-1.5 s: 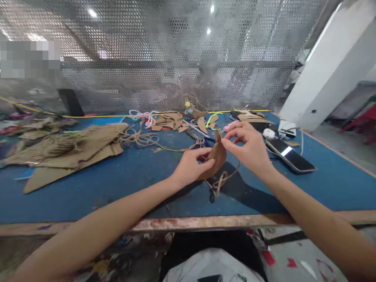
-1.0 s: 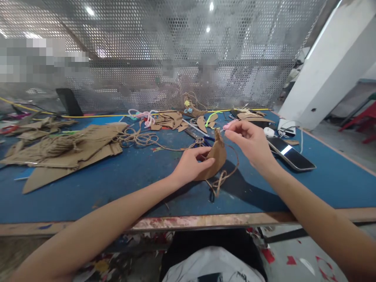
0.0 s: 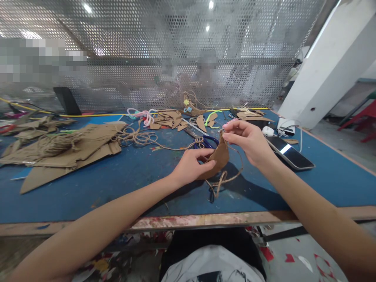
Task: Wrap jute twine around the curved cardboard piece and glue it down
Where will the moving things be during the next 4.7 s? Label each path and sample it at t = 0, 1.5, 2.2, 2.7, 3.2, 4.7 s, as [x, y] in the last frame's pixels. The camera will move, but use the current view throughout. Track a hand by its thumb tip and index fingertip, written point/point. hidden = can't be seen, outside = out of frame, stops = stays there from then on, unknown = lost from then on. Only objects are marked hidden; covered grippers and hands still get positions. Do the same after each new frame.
curved cardboard piece: [219, 158] [212, 154] [211, 154] [207, 156] [208, 161] [209, 160]
jute twine strand: [221, 181] [215, 179] [212, 180] [207, 184] [206, 188] [204, 187]
left hand: [215, 163]/[221, 156] [214, 154]/[215, 147] [212, 150]/[209, 141] [202, 140]/[196, 129] [192, 134]/[198, 128] [210, 153]/[216, 147]
right hand: [221, 136]/[227, 132] [218, 140]/[221, 142] [215, 140]/[215, 143] [217, 148]/[215, 152] [217, 148]/[217, 155] [219, 146]/[222, 135]

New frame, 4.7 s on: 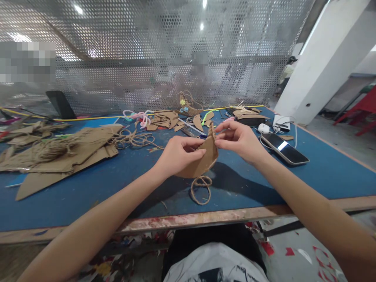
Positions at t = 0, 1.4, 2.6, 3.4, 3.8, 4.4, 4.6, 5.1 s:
jute twine strand: [201, 186] [202, 188] [202, 188] [201, 185] [201, 185] [201, 185] [201, 185] [210, 176]
left hand: [206, 152]/[212, 146] [209, 158]/[214, 152] [209, 160]/[214, 154] [207, 150]/[207, 146] [207, 150]/[208, 146] [209, 153]/[209, 148] [209, 153]/[209, 149] [205, 144]/[202, 144]
right hand: [215, 145]/[217, 134] [216, 139]/[218, 131] [215, 139]/[217, 138] [210, 144]/[212, 142] [211, 145]/[213, 143] [212, 143]/[212, 141] [212, 143]/[213, 142] [211, 137]/[214, 141]

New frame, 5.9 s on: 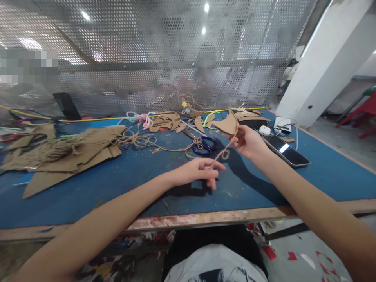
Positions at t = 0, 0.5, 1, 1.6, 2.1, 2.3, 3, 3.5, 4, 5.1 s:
curved cardboard piece: [228, 125] [235, 122] [200, 160] [220, 186] stops
jute twine strand: [223, 154] [204, 138] [168, 162] [165, 165] [189, 165] stops
pink hot glue gun: [229, 126] [229, 126] [229, 126] [229, 126] [228, 124] [228, 117] [236, 154] [231, 153] [230, 152] [239, 153]
left hand: [218, 171]/[225, 173] [184, 131]/[177, 139] [176, 162]/[170, 153] [198, 183]/[198, 184] [197, 153]/[194, 157] [191, 157]/[189, 161] [183, 160]/[182, 163] stops
right hand: [235, 127]/[233, 127] [241, 125]/[239, 125] [212, 157]/[209, 159] [221, 157]/[226, 159] [225, 134]/[233, 125] [228, 124]/[235, 117] [238, 162]/[245, 172] [232, 161]/[246, 170] [231, 160]/[253, 172] [240, 161]/[265, 175]

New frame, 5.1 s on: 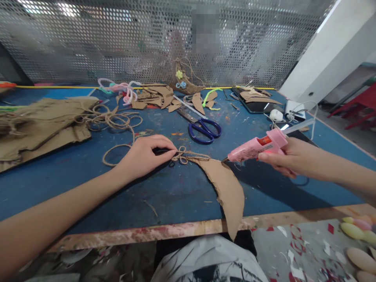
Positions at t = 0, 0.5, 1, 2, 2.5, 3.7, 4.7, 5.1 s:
curved cardboard piece: [229, 190] [229, 190] [229, 190] [229, 190] [229, 190] [234, 191] [222, 157] [222, 156]
jute twine strand: [182, 155] [182, 155] [182, 154] [188, 160] [201, 197] [202, 178] [197, 181] [204, 178]
pink hot glue gun: [260, 146] [264, 147] [264, 103] [251, 109] stops
left hand: [177, 152]/[177, 156] [178, 152]/[177, 155] [178, 151]/[177, 155] [189, 150]/[186, 156] [193, 191]/[198, 192] [205, 166]/[210, 154] [202, 148]/[202, 142] [203, 154]/[203, 148]
right hand: [254, 155]/[285, 174] [256, 158]/[287, 174] [248, 114]/[257, 121] [243, 171]/[232, 176] [240, 176]/[246, 190] [236, 170]/[233, 156] [241, 148]/[237, 152] [241, 150]/[242, 154]

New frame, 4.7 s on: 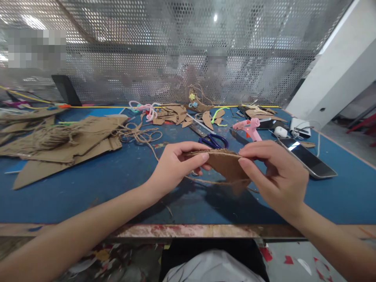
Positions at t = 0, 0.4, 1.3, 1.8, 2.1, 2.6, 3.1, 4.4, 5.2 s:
curved cardboard piece: [228, 165] [228, 165] [225, 168] [224, 170] [224, 171] [226, 171] [225, 174] [224, 175] [229, 158]
jute twine strand: [209, 183] [214, 181] [210, 182] [211, 171] [211, 171] [223, 176] [208, 176] [207, 177] [211, 176]
left hand: [213, 157]/[212, 153] [214, 162]/[213, 157] [215, 167]/[215, 161] [217, 169]/[216, 166] [220, 173]/[220, 167] [217, 171]/[218, 168] [221, 178]/[227, 174] [219, 176]/[222, 177] [208, 168]/[208, 158]
right hand: [243, 159]/[239, 161] [243, 160]/[243, 163] [240, 170]/[243, 173] [236, 177]/[241, 179] [235, 176]/[239, 178] [228, 173]/[227, 169] [230, 176]/[225, 173] [227, 178]/[221, 176] [237, 163]/[238, 158]

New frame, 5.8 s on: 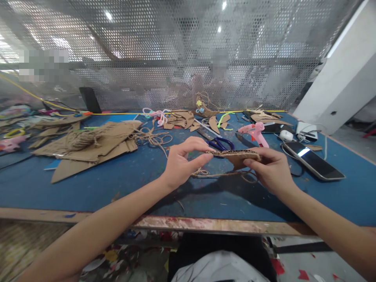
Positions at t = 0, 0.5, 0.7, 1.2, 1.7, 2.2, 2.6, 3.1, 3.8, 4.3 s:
curved cardboard piece: [234, 157] [234, 158] [232, 159] [229, 161] [227, 164] [226, 165] [229, 164] [229, 164] [230, 163] [231, 159]
jute twine strand: [217, 175] [218, 176] [219, 176] [220, 177] [222, 178] [224, 178] [225, 180] [225, 180] [228, 182] [235, 180]
left hand: [214, 157]/[214, 155] [216, 161]/[216, 157] [218, 164]/[218, 154] [222, 167]/[222, 161] [224, 167]/[225, 165] [223, 169]/[225, 160] [219, 167]/[221, 163] [218, 168]/[217, 173] [213, 171]/[227, 180] [220, 178]/[227, 186]
right hand: [241, 161]/[243, 155] [240, 162]/[241, 158] [240, 162]/[240, 159] [239, 164]/[237, 163] [235, 168]/[232, 166] [236, 167]/[232, 165] [234, 167]/[232, 164] [234, 167]/[234, 163] [233, 167]/[234, 163] [236, 162]/[236, 159]

